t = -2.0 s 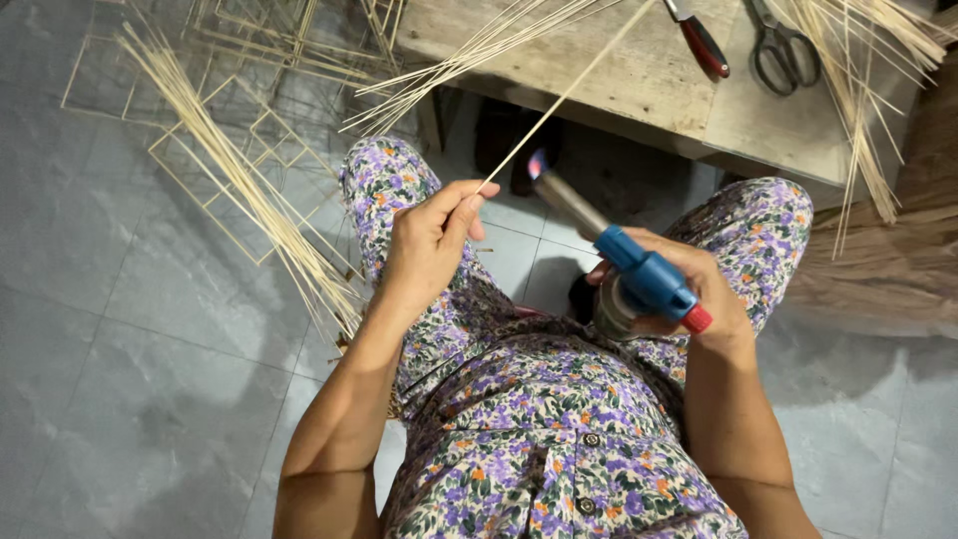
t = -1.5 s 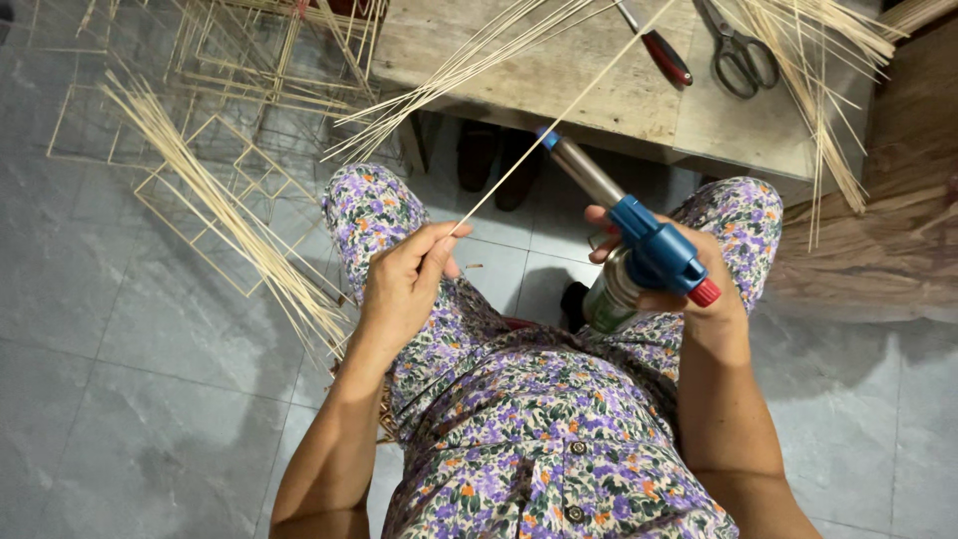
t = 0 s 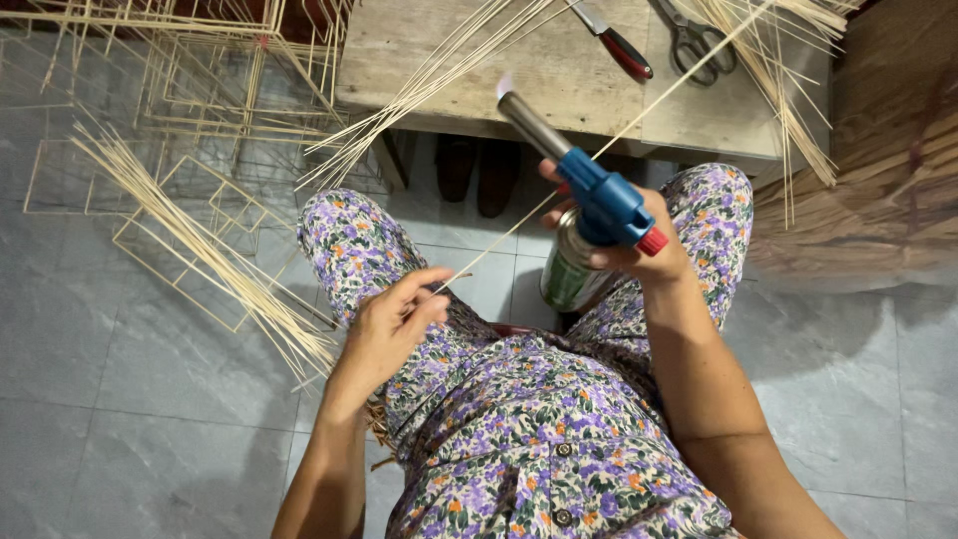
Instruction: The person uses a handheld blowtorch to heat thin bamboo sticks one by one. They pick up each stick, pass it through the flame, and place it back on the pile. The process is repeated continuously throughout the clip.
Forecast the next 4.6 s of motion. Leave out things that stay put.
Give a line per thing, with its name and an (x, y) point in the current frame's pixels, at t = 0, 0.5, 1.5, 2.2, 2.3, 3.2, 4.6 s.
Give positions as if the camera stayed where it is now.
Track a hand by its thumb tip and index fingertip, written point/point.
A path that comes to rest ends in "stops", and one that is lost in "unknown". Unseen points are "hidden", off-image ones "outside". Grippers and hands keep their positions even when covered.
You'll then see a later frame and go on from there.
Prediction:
blue blowtorch with green gas canister: (596, 217) (595, 257) (653, 211) (685, 188) (665, 200) (608, 213) (596, 198)
thin bamboo stick: (602, 153) (564, 128) (521, 129) (529, 144) (526, 143) (194, 268) hidden
left hand: (444, 300)/(450, 273) (454, 252)/(464, 237) (410, 275)/(421, 260) (411, 283)/(422, 268) (408, 285)/(419, 269) (201, 275)/(187, 258) (321, 91)/(321, 89)
right hand: (595, 263)/(570, 174) (597, 302)/(564, 214) (651, 258)/(632, 157) (675, 218)/(673, 129) (664, 247)/(647, 151) (611, 244)/(592, 182) (594, 234)/(587, 168)

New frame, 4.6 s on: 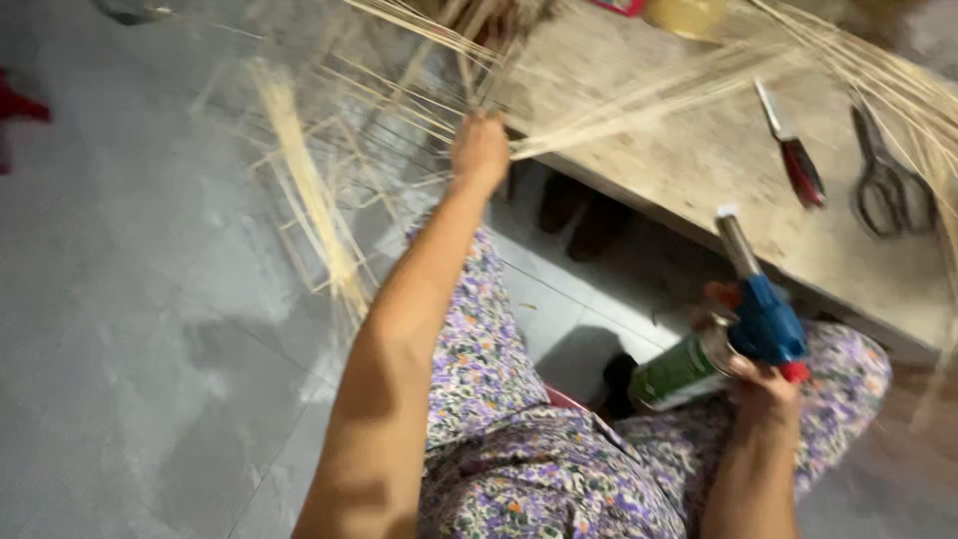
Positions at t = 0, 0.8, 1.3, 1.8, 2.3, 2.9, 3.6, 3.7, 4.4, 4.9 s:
blue blowtorch with green gas canister: (745, 335) (716, 331) (721, 327) (725, 329) (731, 333) (714, 338) (739, 332) (736, 333) (676, 365) (705, 354)
thin bamboo stick: hidden hidden hidden (547, 102) (671, 205) (760, 215) (772, 276) (732, 257) (664, 208) (669, 216)
left hand: (499, 125)/(498, 122) (520, 148)/(525, 141) (536, 133)/(533, 127) (527, 118)/(524, 113) (594, 221)/(605, 212) (649, 299)/(647, 289) (587, 335)/(594, 332) (582, 316)/(589, 308) (584, 268)/(587, 265) (572, 281)/(574, 277)
right hand: (734, 371)/(742, 300) (707, 353)/(709, 283) (711, 355)/(708, 289) (717, 352)/(715, 289) (721, 361)/(718, 286) (706, 365)/(699, 293) (725, 362)/(737, 283) (724, 362)/(734, 285) (676, 405)/(649, 328) (703, 387)/(687, 310)

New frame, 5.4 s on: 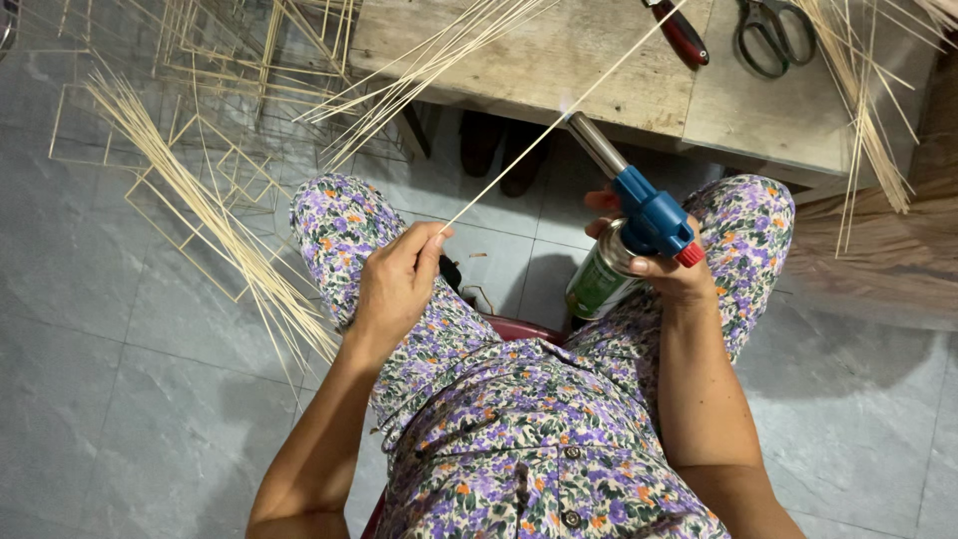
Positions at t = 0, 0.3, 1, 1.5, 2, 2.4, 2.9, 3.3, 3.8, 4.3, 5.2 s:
blue blowtorch with green gas canister: (641, 234) (651, 229) (638, 178) (592, 215) (590, 244) (619, 224) (644, 214) (648, 216) (604, 221) (604, 234) (659, 203)
thin bamboo stick: (566, 115) (565, 120) (599, 148) (625, 115) (514, 94) (529, 102) (538, 114) (550, 136) (605, 148) (541, 111) (540, 91)
left hand: (440, 237)/(445, 230) (429, 246)/(435, 240) (416, 279)/(422, 267) (507, 224)/(519, 216) (448, 195)/(459, 186) (446, 214)/(456, 204) (431, 242)/(441, 231) (439, 271)/(452, 263) (450, 294)/(455, 275) (452, 230)/(463, 219) (418, 244)/(429, 230)
right hand: (632, 268)/(619, 189) (647, 263)/(633, 181) (627, 217)/(623, 127) (588, 254)/(565, 179) (589, 284)/(557, 209) (611, 258)/(596, 174) (638, 249)/(628, 159) (642, 255)/(626, 163) (600, 259)/(577, 177) (604, 275)/(574, 202) (652, 242)/(641, 146)

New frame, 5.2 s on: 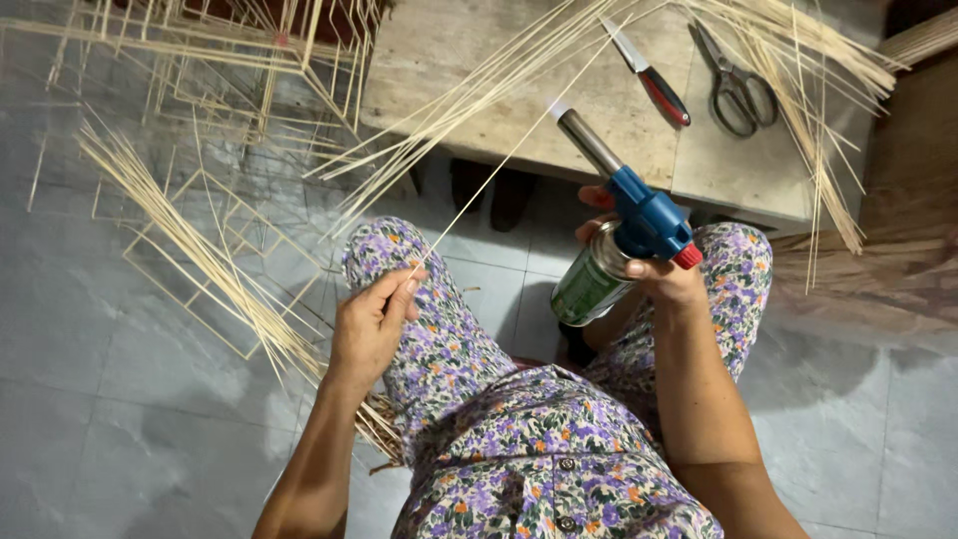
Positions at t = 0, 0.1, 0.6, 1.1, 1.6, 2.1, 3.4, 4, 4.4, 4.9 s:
blue blowtorch with green gas canister: (635, 237) (644, 231) (666, 204) (597, 256) (618, 223) (583, 246) (624, 225) stops
thin bamboo stick: (521, 142) (526, 140) (519, 144) (487, 155) (477, 161) (331, 182) hidden hidden hidden hidden
left hand: (413, 284)/(422, 270) (414, 288)/(422, 271) (405, 291)/(417, 275) (396, 291)/(407, 276) (393, 294)/(403, 279) (331, 288)/(331, 267) (385, 163)/(384, 154) (381, 127)/(378, 112) (377, 120)/(371, 110) (422, 163)/(412, 145)
right hand: (632, 273)/(614, 187) (639, 264)/(625, 179) (658, 241)/(647, 153) (597, 291)/(569, 216) (613, 262)/(592, 177) (588, 281)/(554, 202) (622, 252)/(606, 184) stops

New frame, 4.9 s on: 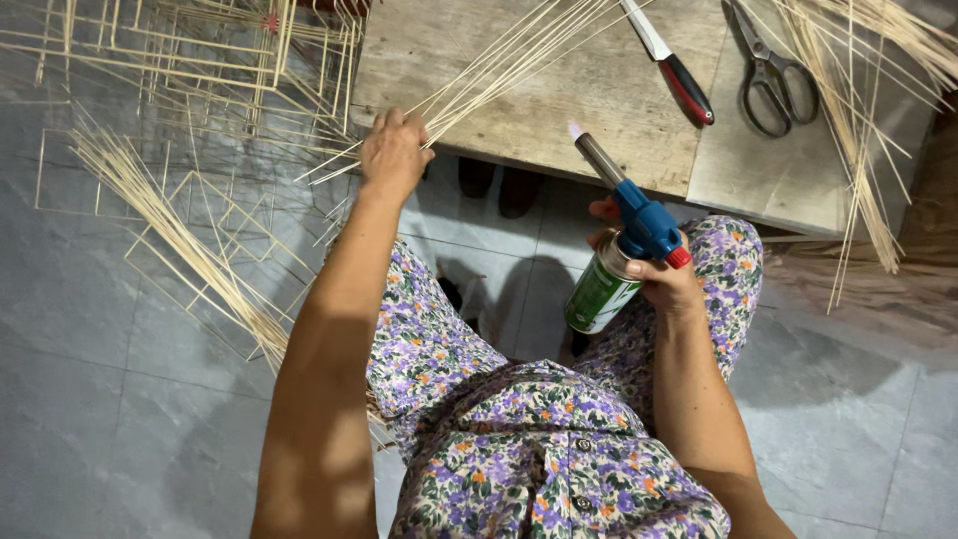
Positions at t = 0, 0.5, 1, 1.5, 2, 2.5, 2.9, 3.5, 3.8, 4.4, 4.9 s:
blue blowtorch with green gas canister: (635, 240) (635, 237) (634, 235) (636, 234) (642, 231) (644, 236) (621, 247) (641, 240) (646, 232) (591, 292) (602, 273)
thin bamboo stick: hidden hidden hidden hidden (478, 66) (530, 104) (622, 160) (663, 184) (634, 197) (531, 148) (551, 147)
left hand: (430, 158)/(421, 139) (418, 116)/(412, 112) (410, 108)/(406, 100) (408, 107)/(404, 103) (417, 107)/(413, 105) (483, 189)/(484, 177) (554, 238)/(557, 229) (503, 296)/(511, 287) (480, 297)/(486, 288) (459, 236)/(459, 230) (460, 241)/(461, 236)
right hand: (630, 268)/(619, 201) (630, 268)/(620, 200) (629, 266)/(619, 197) (631, 265)/(618, 196) (636, 262)/(623, 194) (640, 263)/(621, 189) (618, 279)/(592, 214) (637, 275)/(624, 194) (639, 266)/(634, 183) (595, 333)/(560, 262) (602, 309)/(572, 242)

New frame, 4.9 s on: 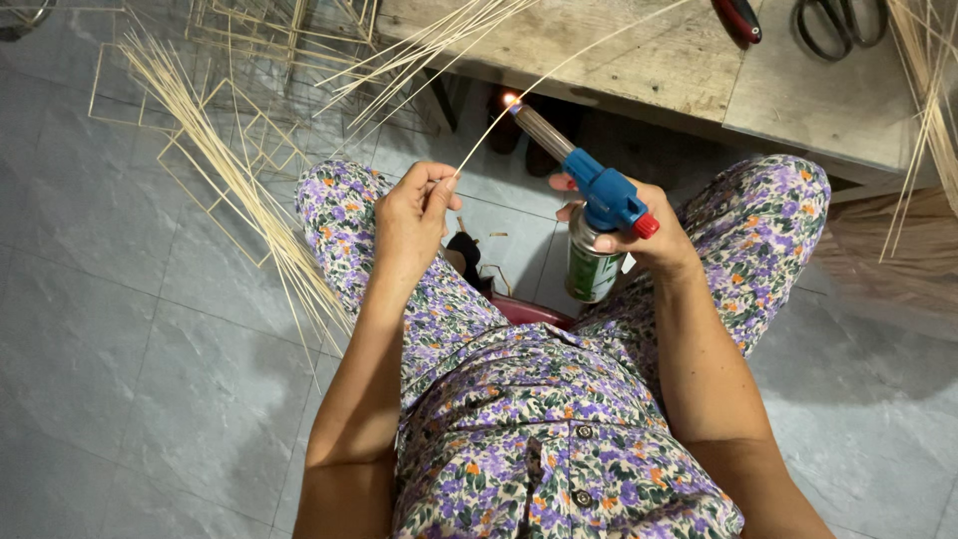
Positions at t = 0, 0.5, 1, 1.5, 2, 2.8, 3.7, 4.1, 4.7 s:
blue blowtorch with green gas canister: (602, 213) (601, 216) (592, 229) (631, 196) (618, 203) (662, 161) (602, 153) (615, 186) (608, 217)
thin bamboo stick: (551, 72) (557, 71) (556, 75) (561, 80) (550, 83) (551, 99) (596, 116) (626, 116) (582, 77)
left hand: (453, 179)/(454, 174) (452, 184)/(454, 177) (452, 184)/(453, 178) (442, 197)/(446, 192) (426, 207)/(430, 200) (415, 225)/(419, 215) (488, 225)/(477, 184) (494, 178)/(505, 170) (442, 156)/(454, 155)
right hand: (598, 250)/(572, 179) (600, 255)/(572, 186) (591, 268)/(563, 199) (629, 234)/(603, 157) (611, 238)/(589, 171) (654, 197)/(644, 112) (594, 191)/(582, 109) (610, 225)/(590, 149) (607, 259)/(577, 183)

